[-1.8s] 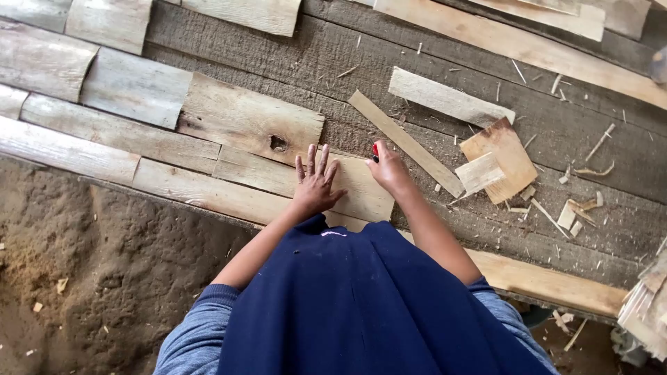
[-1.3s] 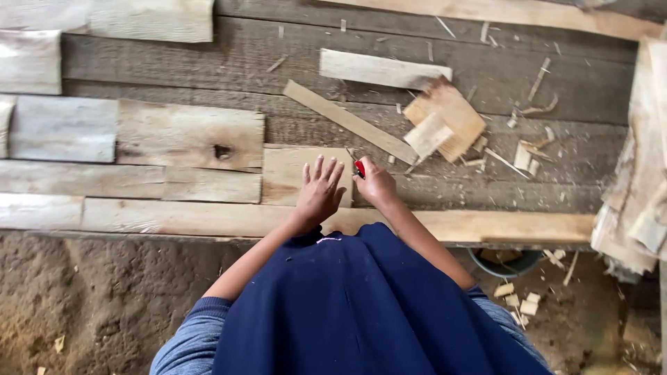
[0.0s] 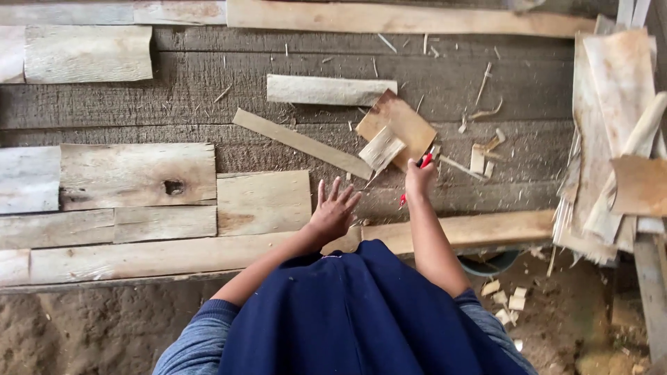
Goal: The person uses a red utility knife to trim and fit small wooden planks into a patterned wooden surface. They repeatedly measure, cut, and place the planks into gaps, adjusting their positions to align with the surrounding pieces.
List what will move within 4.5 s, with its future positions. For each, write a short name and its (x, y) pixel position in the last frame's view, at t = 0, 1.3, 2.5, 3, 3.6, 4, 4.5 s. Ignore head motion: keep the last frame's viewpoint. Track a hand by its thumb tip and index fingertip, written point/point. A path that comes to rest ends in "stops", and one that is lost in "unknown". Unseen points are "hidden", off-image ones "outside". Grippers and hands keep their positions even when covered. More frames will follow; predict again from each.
red utility knife: (421, 169) (227, 156) (95, 121) (97, 121) (96, 121) (99, 133) (164, 142)
brown square veneer piece with dark corner: (398, 129) (154, 134) (30, 113) (35, 113) (31, 111) (27, 102) (99, 142)
left hand: (351, 218)/(360, 196) (171, 189)/(137, 170) (59, 146)/(31, 125) (79, 147)/(45, 124) (75, 146)/(40, 124) (47, 142)/(9, 143) (86, 162)/(72, 147)
right hand: (411, 161)/(422, 159) (204, 149)/(212, 144) (75, 119)/(83, 116) (76, 118)/(85, 114) (74, 118)/(84, 113) (78, 129)/(87, 123) (143, 155)/(154, 142)

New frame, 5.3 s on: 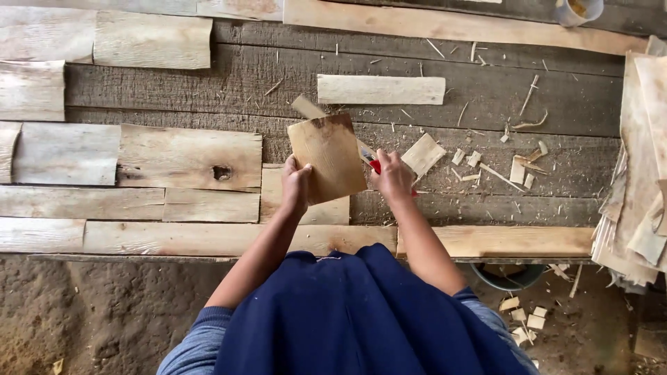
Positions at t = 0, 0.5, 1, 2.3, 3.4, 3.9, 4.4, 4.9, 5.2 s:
red utility knife: (377, 167) (418, 169) (465, 181) (440, 180) (433, 173) (432, 183) (455, 189) (449, 174) (440, 182)
brown square veneer piece with dark corner: (327, 158) (342, 164) (399, 159) (389, 158) stops
long narrow wooden guide strip: (349, 139) (396, 137) (443, 148) (410, 159) (410, 158) (410, 159) (399, 237) (418, 157) (413, 161)
left hand: (311, 167)/(304, 152) (327, 168)/(313, 150) (385, 170)/(373, 153) (399, 167)/(396, 134) (411, 165)/(403, 135) (403, 170)/(400, 138) (409, 174)/(391, 136) (410, 172)/(395, 133) (409, 173)/(398, 134)
right hand: (373, 173)/(378, 153) (413, 176)/(415, 170) (453, 190)/(456, 182) (436, 186)/(431, 163) (426, 179)/(428, 161) (420, 194)/(429, 163) (450, 187)/(451, 176) (438, 181)/(438, 158) (433, 186)/(431, 164)

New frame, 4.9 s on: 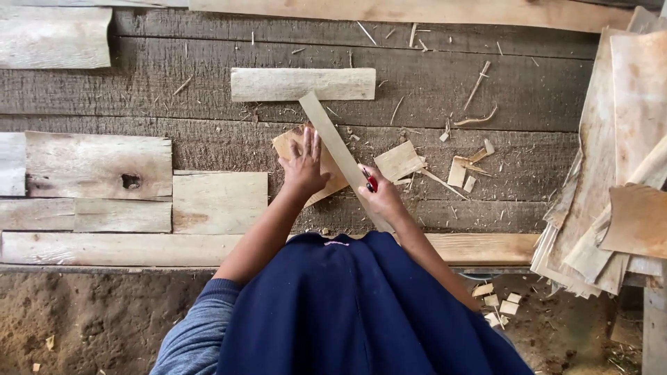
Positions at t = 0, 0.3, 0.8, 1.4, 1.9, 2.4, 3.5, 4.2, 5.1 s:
red utility knife: (371, 183) (364, 191) (357, 198) (357, 198) (371, 188) (363, 190) hidden hidden hidden
right hand: (359, 190)/(361, 165) (356, 195)/(356, 170) (348, 202)/(354, 171) (348, 205)/(353, 173) (359, 199)/(362, 183) (355, 201)/(354, 180) (324, 137)/(325, 118) (351, 191)/(353, 173) (331, 140)/(331, 120)

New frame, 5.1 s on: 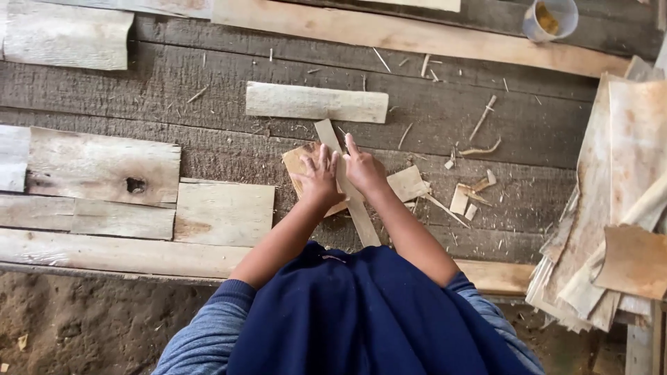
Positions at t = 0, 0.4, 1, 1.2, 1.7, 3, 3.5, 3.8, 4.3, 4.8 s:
red utility knife: hidden hidden hidden (376, 223) (392, 199) (207, 161) (102, 111) (89, 98) (71, 94) (73, 96)
brown square veneer piece with dark corner: (317, 178) (317, 177) (316, 177) (317, 179) (328, 178) (154, 143) (38, 101) (27, 92) (20, 87) (21, 88)
long narrow wooden guide strip: (348, 185) (347, 180) (350, 188) (350, 190) (374, 167) (381, 174) stops
left hand: (344, 200)/(334, 155) (346, 197)/(336, 155) (345, 199)/(334, 154) (345, 201)/(335, 154) (332, 177)/(309, 135) (100, 147)/(91, 129) (45, 147)/(8, 124) (41, 128)/(18, 106) (45, 108)/(28, 88) (52, 107)/(29, 86)
right hand: (345, 159)/(346, 139) (340, 156)/(339, 137) (367, 219)/(367, 202) (376, 233)/(375, 217) (376, 209)/(395, 203) (190, 158)/(201, 150) (82, 108)/(91, 99) (71, 97)/(80, 89) (52, 92)/(66, 85) (53, 94)/(69, 88)

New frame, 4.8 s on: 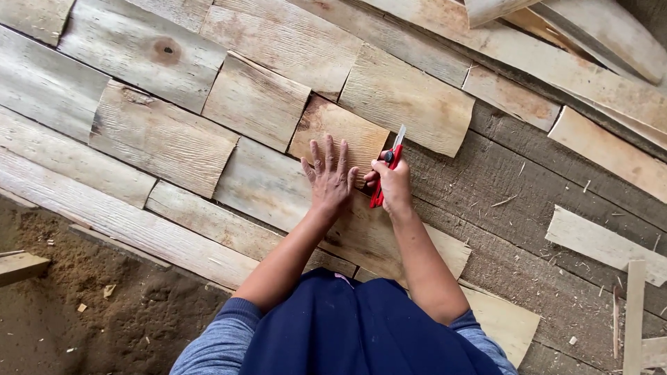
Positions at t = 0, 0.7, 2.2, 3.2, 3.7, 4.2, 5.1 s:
red utility knife: (388, 168) (388, 168) (399, 199) (556, 342) (556, 355) (620, 357) outside
long narrow wooden guide strip: (634, 331) (634, 331) (634, 331) (634, 331) (634, 331) (632, 312) (658, 344)
left hand: (358, 168)/(346, 141) (353, 164)/(344, 137) (381, 217)/(370, 184) (537, 371)/(548, 351) outside/(564, 374) outside/(605, 363) (594, 373)/(581, 354)
right hand: (374, 161)/(381, 154) (374, 162)/(381, 156) (387, 204)/(390, 193) (549, 346)/(558, 337) (549, 363)/(555, 354) (610, 361)/(631, 358) outside

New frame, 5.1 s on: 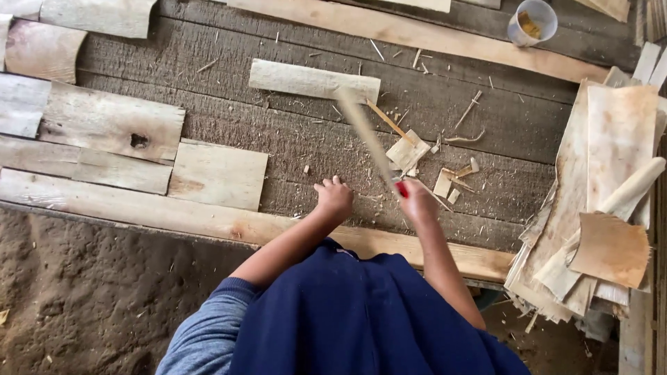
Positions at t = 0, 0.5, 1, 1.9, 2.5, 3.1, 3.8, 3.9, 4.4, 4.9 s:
red utility knife: (402, 190) (420, 170) (381, 105) (404, 111) (382, 164) (372, 195) (402, 179) (388, 179) (444, 182) (483, 202)
long narrow wooden guide strip: (375, 149) (380, 161) (389, 168) (389, 168) (389, 168) (389, 168) (380, 169) (369, 161) (444, 159) (461, 170)
whitish rectangular veneer plank: (315, 82) (315, 82) (315, 85) (324, 88) (301, 108) (308, 124) (310, 146) (305, 140) (365, 148) (413, 158)
left hand: (349, 200)/(342, 190) (340, 191)/(339, 193) (335, 145)/(338, 147) (287, 59)/(295, 61) (285, 75)/(283, 74) (315, 116)/(303, 107) (318, 155)/(299, 134) (313, 153)/(290, 134) (364, 161)/(351, 133) (407, 167)/(411, 148)
right hand: (397, 193)/(399, 191) (423, 178)/(421, 171) (369, 111)/(378, 110) (390, 103)/(394, 102) (365, 155)/(370, 157) (354, 186)/(363, 186) (404, 190)/(406, 182) (389, 189)/(390, 184) (442, 190)/(441, 191) (479, 208)/(482, 209)

